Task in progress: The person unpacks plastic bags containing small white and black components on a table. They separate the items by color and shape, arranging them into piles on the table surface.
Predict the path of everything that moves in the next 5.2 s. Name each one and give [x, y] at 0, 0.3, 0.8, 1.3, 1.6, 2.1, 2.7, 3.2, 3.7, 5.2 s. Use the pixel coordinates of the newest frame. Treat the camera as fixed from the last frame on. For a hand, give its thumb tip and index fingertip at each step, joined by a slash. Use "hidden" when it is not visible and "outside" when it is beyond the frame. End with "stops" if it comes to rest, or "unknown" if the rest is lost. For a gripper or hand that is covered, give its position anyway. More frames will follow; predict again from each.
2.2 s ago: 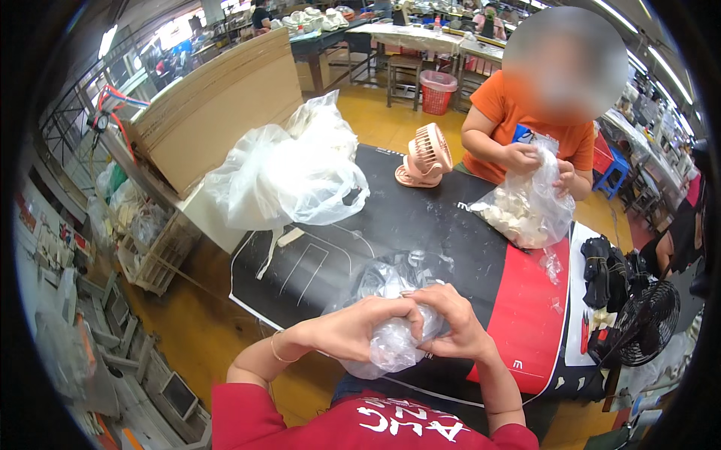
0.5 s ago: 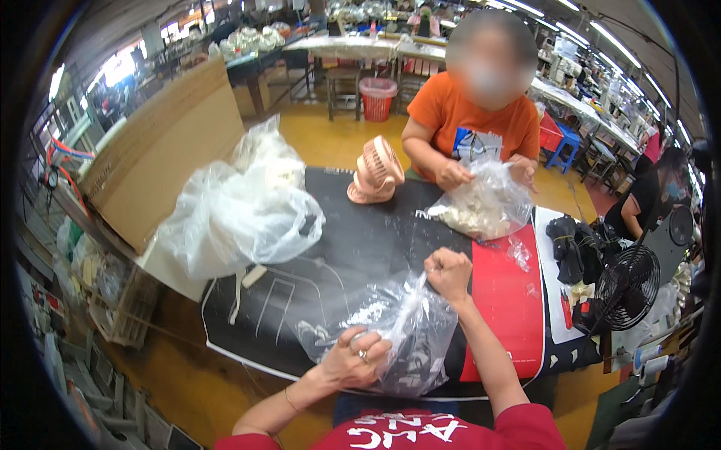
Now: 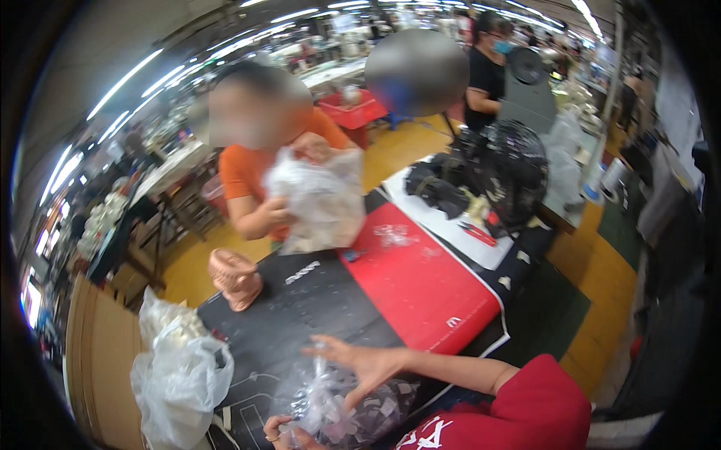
knotted clear bag of black and grey pieces with white labels: [344, 407] [345, 419] [353, 423] [352, 418] [347, 410] [359, 404] [360, 406] [357, 407] [358, 406] [359, 396]
open clear bag of black pieces: [561, 157] [561, 157] [561, 157] [561, 157] [561, 157] [561, 157] [561, 157] [564, 170] [561, 167] [542, 87]
left hand: [313, 425]/[299, 419] [330, 428]/[314, 417] [348, 443]/[321, 419] [280, 399]/[289, 385] [313, 369]/[307, 359] [332, 348]/[320, 341] [328, 344]/[317, 341] [327, 337]/[316, 335] [325, 341]/[315, 340] [325, 364]/[321, 365]
right hand: [345, 405]/[307, 348] [346, 441]/[304, 399] [338, 425]/[319, 404] [337, 419]/[316, 386] [329, 419]/[309, 378] [550, 186]/[551, 166] [527, 211]/[525, 184] [516, 191]/[517, 183] [521, 193]/[518, 187] [564, 59]/[557, 54]

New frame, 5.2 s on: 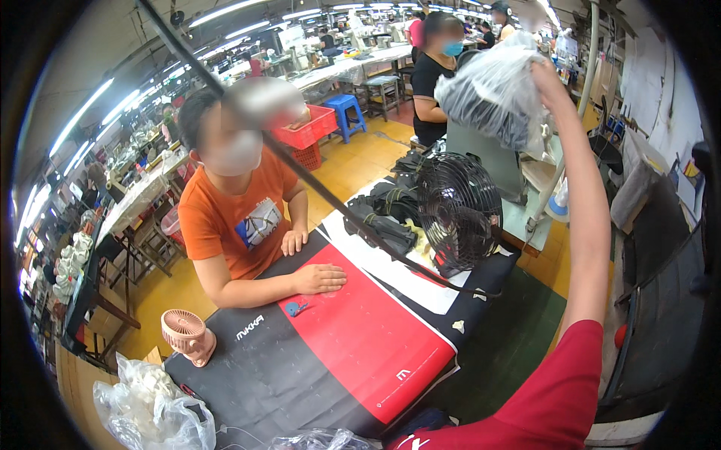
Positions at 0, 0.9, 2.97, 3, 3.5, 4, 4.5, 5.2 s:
knotted clear bag of black and grey pieces with white labels: [321, 442] outside outside outside outside outside outside [334, 444]
open clear bag of black pieces: [496, 99] [343, 130] [321, 297] [321, 297] [321, 297] [321, 297] [321, 297] [354, 265]
left hand: [282, 417]/[281, 415] outside/[303, 449] outside/[302, 449] outside/[301, 448] [310, 449]/[306, 445] [303, 442]/[301, 441] [309, 443]/outside [348, 292]/[310, 245]
right hand: [522, 61]/[514, 55] [358, 38]/[343, 41] outside outside [350, 354]/[346, 327] [362, 373]/[356, 345] outside/[310, 422] [321, 430]/[306, 404]

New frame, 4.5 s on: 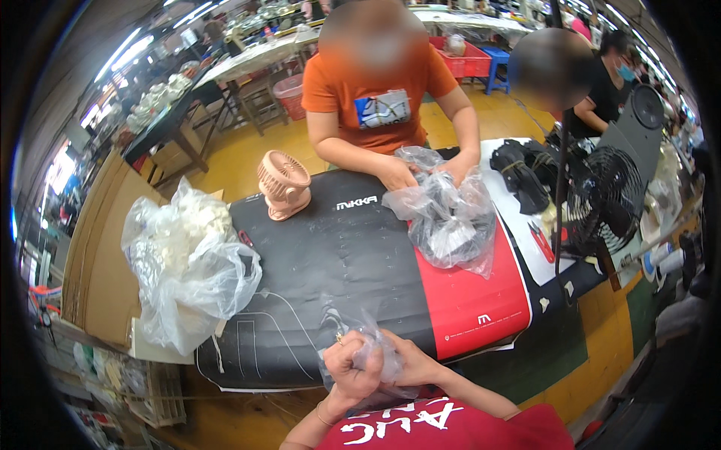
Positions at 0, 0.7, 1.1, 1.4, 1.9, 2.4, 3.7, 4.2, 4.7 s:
knotted clear bag of black and grey pieces with white labels: [366, 362] [379, 357] [375, 368] [375, 370] [378, 369] [381, 371] [349, 340] [383, 312] [376, 311]
open clear bag of black pieces: [445, 214] [489, 196] [474, 205] [477, 204] [483, 202] [481, 212] stops
left hand: [379, 346]/[369, 356] [481, 216]/[474, 153] [470, 278]/[479, 264] [490, 287]/[504, 263] [489, 285]/[505, 250] [466, 302]/[471, 255] [344, 375]/[338, 352] [360, 328]/[361, 310] [344, 334]/[348, 315]
right hand: [376, 381]/[370, 324] [374, 337]/[378, 303] [370, 354]/[369, 315] [373, 357]/[371, 318] [373, 356]/[369, 318] [375, 352]/[374, 322] [374, 296]/[353, 301] [411, 268]/[386, 268] [396, 276]/[387, 266]

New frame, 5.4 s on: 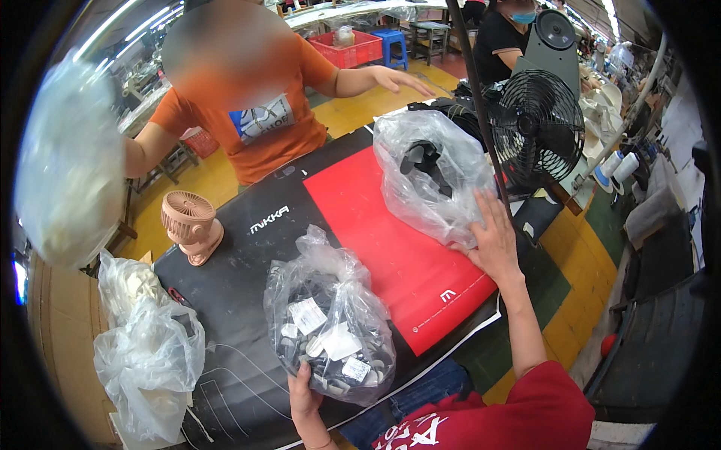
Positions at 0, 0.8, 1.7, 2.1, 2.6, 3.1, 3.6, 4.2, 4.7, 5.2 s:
knotted clear bag of black and grey pieces with white labels: [329, 324] [331, 323] [331, 322] [330, 321] [330, 321] [331, 321] [332, 321] [331, 322] [337, 328] [270, 408]
open clear bag of black pieces: [434, 174] [431, 173] [439, 181] [439, 181] [439, 181] [439, 181] [439, 181] [439, 181] [431, 192] [435, 185]
white paper slip: hidden [461, 200] [458, 168] [460, 163] [465, 165] [465, 164] [465, 169] stops
right hand: [457, 244]/[471, 230] [464, 209]/[462, 188] [473, 174]/[480, 172] [474, 168]/[478, 168] [475, 170]/[480, 171] [475, 171]/[481, 173] [476, 176]/[482, 176] [474, 185]/[479, 182] [453, 257]/[463, 240] [454, 247]/[465, 228]

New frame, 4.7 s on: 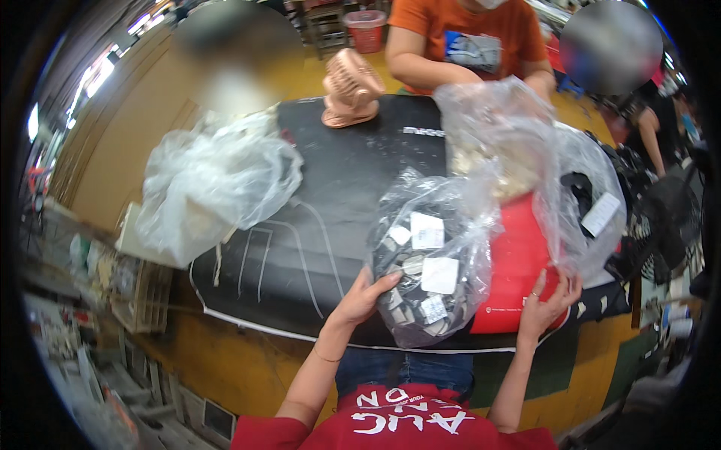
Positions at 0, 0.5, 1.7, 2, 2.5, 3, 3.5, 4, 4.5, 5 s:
knotted clear bag of black and grey pieces with white labels: [428, 261] [307, 290] [238, 256] stops
open clear bag of black pieces: [584, 208] [580, 207] [590, 214] [594, 216] [605, 200] stops
clear bag of cream pieces: [496, 141] [496, 141] [496, 141] [496, 141] [496, 141] [514, 162] [497, 178] [506, 194] [518, 205] [514, 209]
left hand: [397, 275]/[401, 256] [255, 326]/[262, 293] [370, 269]/[337, 236] [379, 257]/[363, 237] [373, 260]/[359, 237] [518, 249]/[537, 220] [485, 251]/[481, 225] [497, 264]/[492, 247] [480, 257]/[472, 205] [477, 263]/[491, 213]
right hand: [546, 276]/[562, 269] [551, 268]/[567, 261] [539, 269]/[548, 265] [539, 271]/[550, 266] [525, 191]/[541, 170] [492, 244]/[496, 227] [489, 227]/[490, 215] [509, 205]/[517, 195] [494, 241]/[497, 209] [462, 238]/[456, 223]

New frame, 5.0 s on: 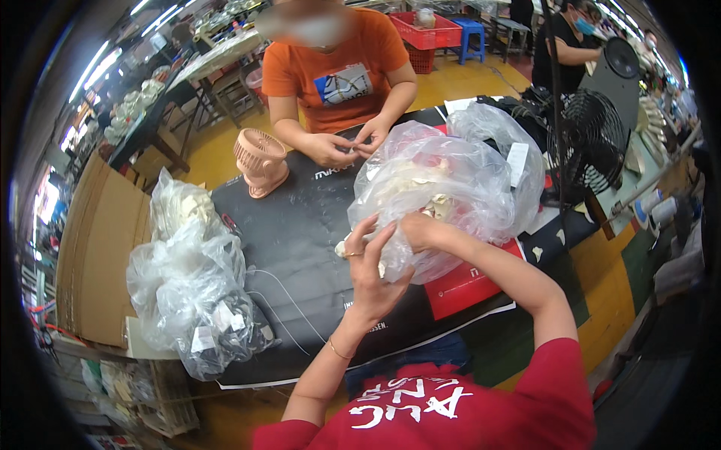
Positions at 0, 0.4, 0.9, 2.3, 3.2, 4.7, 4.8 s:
clear bag of cream pieces: [428, 202] [432, 205] [434, 173] [437, 176] [447, 193] [445, 204] [447, 205]
handful of small cream pieces: hidden hidden [451, 170] [332, 242] stops
left hand: [406, 264]/[390, 223] [442, 286]/[393, 236] [434, 234]/[390, 185] [421, 199]/[370, 176] [409, 243]/[371, 204] [409, 247]/[377, 213] [410, 248]/[378, 214]
right hand: [399, 245]/[390, 235] [411, 258]/[396, 240] [442, 174]/[440, 163] [440, 189]/[433, 187] [405, 227]/[405, 212] [414, 236]/[408, 227] [416, 238]/[410, 229]

